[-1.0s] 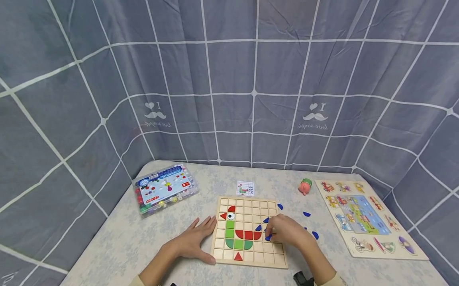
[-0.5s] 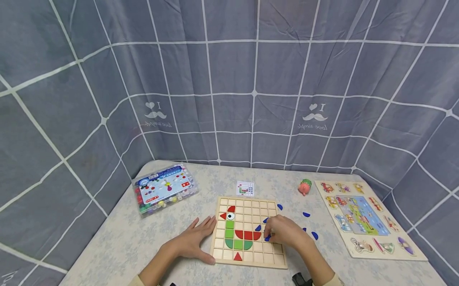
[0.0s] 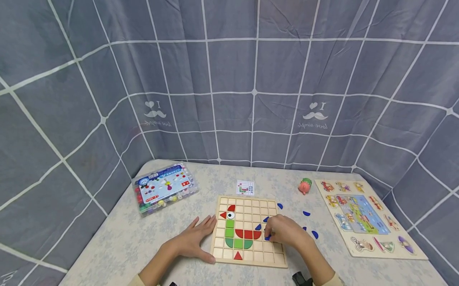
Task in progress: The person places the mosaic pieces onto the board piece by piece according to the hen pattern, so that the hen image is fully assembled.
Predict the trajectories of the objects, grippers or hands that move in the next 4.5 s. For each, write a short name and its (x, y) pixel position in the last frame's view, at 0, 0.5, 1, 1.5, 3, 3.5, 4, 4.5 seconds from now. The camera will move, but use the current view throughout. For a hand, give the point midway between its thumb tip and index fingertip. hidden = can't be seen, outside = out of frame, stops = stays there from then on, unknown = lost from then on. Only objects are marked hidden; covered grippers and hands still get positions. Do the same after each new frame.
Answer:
blue semicircle mosaic piece: (280, 206) (280, 206) (280, 206) (280, 206) (284, 210) (285, 213) (281, 216) (275, 218)
right hand: (266, 242) (267, 241) (270, 237) (279, 215) (284, 215) (284, 217) (282, 219) (274, 222)

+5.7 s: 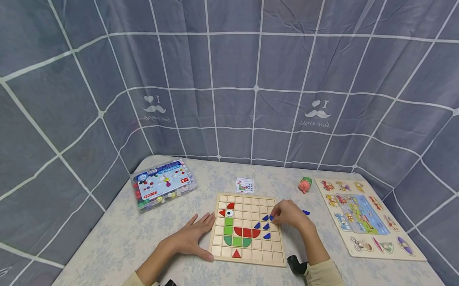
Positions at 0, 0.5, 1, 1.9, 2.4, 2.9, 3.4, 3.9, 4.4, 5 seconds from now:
blue semicircle mosaic piece: (303, 229) (303, 229) (303, 229) (298, 226) (298, 226) (297, 227) (291, 227) (279, 225) (273, 226) (273, 227)
right hand: (271, 221) (278, 218) (291, 226) (297, 230) (298, 231) (297, 231) (291, 231) (279, 230) (273, 230) (273, 231)

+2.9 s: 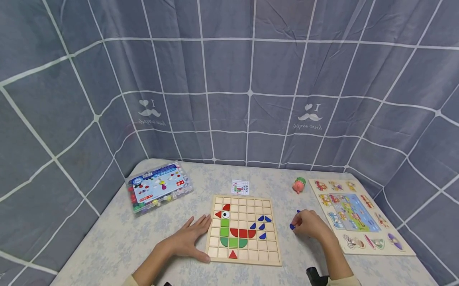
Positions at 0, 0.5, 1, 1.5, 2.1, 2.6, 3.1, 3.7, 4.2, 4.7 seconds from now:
blue semicircle mosaic piece: (292, 226) (286, 226) (274, 225) (268, 226) stops
right hand: (292, 230) (286, 230) (274, 229) (268, 230) (268, 231) (268, 232) (269, 231) (286, 225) (305, 232) (304, 232)

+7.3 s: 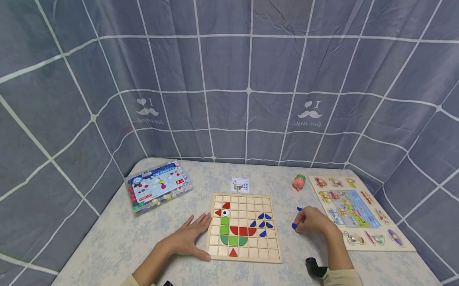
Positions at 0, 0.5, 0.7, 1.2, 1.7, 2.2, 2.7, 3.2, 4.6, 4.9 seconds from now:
blue semicircle mosaic piece: (294, 226) (277, 229) (273, 231) (270, 233) stops
blue semicircle mosaic piece: (300, 209) (300, 209) (300, 209) (300, 209) (300, 209) (300, 209) (300, 209) (301, 208) (286, 231) (276, 239)
right hand: (295, 230) (278, 233) (273, 235) (270, 237) (270, 238) (269, 238) (291, 219) (298, 210) (287, 235) (277, 242)

